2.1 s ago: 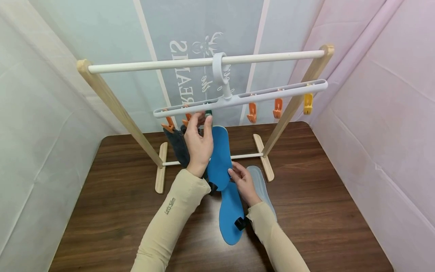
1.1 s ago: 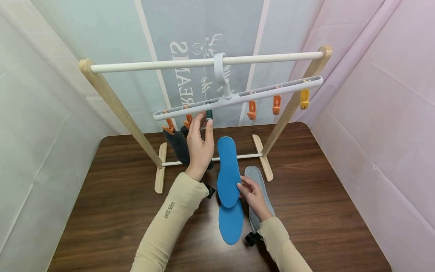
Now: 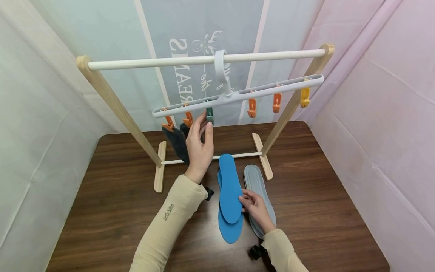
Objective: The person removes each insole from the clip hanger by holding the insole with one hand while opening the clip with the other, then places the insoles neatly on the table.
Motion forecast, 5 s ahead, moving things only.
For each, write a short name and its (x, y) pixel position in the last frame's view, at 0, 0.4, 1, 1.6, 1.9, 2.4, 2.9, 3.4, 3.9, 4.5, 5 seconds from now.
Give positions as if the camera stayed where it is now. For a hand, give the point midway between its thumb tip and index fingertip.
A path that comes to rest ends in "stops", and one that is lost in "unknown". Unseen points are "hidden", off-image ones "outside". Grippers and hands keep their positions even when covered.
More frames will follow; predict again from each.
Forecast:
blue insole: (230, 189) (229, 196) (228, 200) (228, 201) (228, 202) (226, 201) (223, 204) stops
dark gray fleece insole: (185, 131) (185, 131) (185, 131) (185, 131) (185, 131) (185, 131) (185, 131) (185, 131) (185, 131) (185, 131) (190, 143)
left hand: (211, 117) (209, 121) (208, 125) (204, 132) (200, 134) (195, 138) (189, 139) (186, 141) (186, 141) (184, 142) (183, 144)
right hand: (242, 196) (241, 202) (240, 206) (240, 206) (241, 207) (240, 207) (231, 194) (223, 183) (216, 170) (211, 159) (206, 154)

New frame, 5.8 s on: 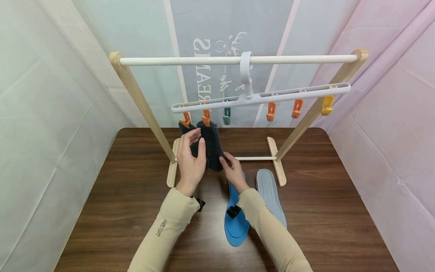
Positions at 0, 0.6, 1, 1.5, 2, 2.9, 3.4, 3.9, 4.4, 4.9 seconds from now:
dark gray fleece insole: (211, 147) (214, 153) (215, 160) (216, 164) (218, 167) (221, 173) (220, 175) (219, 183) (217, 194) (215, 199)
left hand: (204, 134) (206, 121) (210, 118) (212, 120) (212, 121) (212, 122) (210, 121) (208, 117) (207, 117) (204, 118)
right hand: (222, 156) (225, 159) (224, 164) (224, 170) (224, 174) (229, 181) (229, 184) (228, 189) (226, 194) (224, 200)

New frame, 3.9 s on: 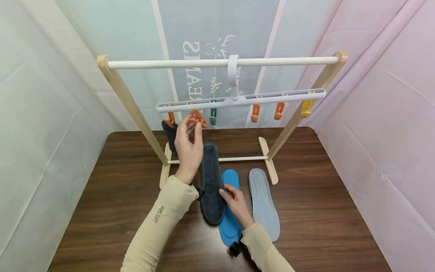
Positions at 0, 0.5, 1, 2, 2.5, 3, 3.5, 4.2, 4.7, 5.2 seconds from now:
dark gray fleece insole: (212, 184) (211, 195) (208, 200) (206, 204) (206, 203) (204, 204) stops
left hand: (199, 118) (198, 118) (195, 119) (188, 126) (184, 128) (183, 128) (181, 129) (175, 128) (171, 129) (169, 130)
right hand: (221, 190) (219, 195) (217, 200) (214, 203) (215, 203) (212, 208) (211, 208) (210, 200) (207, 184) (202, 172)

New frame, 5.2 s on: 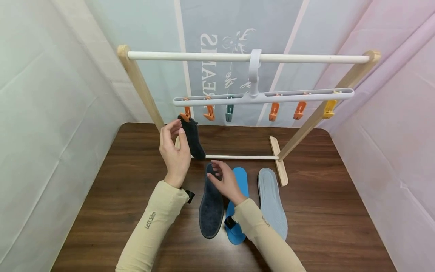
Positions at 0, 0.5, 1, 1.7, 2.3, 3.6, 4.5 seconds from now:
dark gray fleece insole: (193, 138) (193, 138) (191, 138) (190, 139) (191, 151) (187, 168) (188, 172)
right hand: (212, 169) (207, 158) (204, 153) (201, 150) (201, 160) (197, 175) (196, 181)

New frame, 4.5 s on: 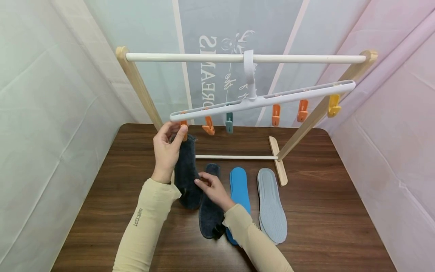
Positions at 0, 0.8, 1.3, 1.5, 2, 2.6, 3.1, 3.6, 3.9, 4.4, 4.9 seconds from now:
dark gray fleece insole: (187, 172) (190, 181) (193, 184) (195, 185) (201, 188) (210, 192) (210, 194) (211, 200) stops
white clip hanger with colored clips: (253, 102) (246, 93) (246, 92) (246, 94) (243, 92) (240, 92) stops
left hand: (186, 124) (184, 123) (184, 124) (183, 123) (181, 120) (174, 118) (174, 118) (175, 123) (174, 127) (174, 134) (178, 142)
right hand: (196, 181) (200, 188) (204, 190) (206, 190) (211, 193) (218, 197) (219, 199) (219, 203) stops

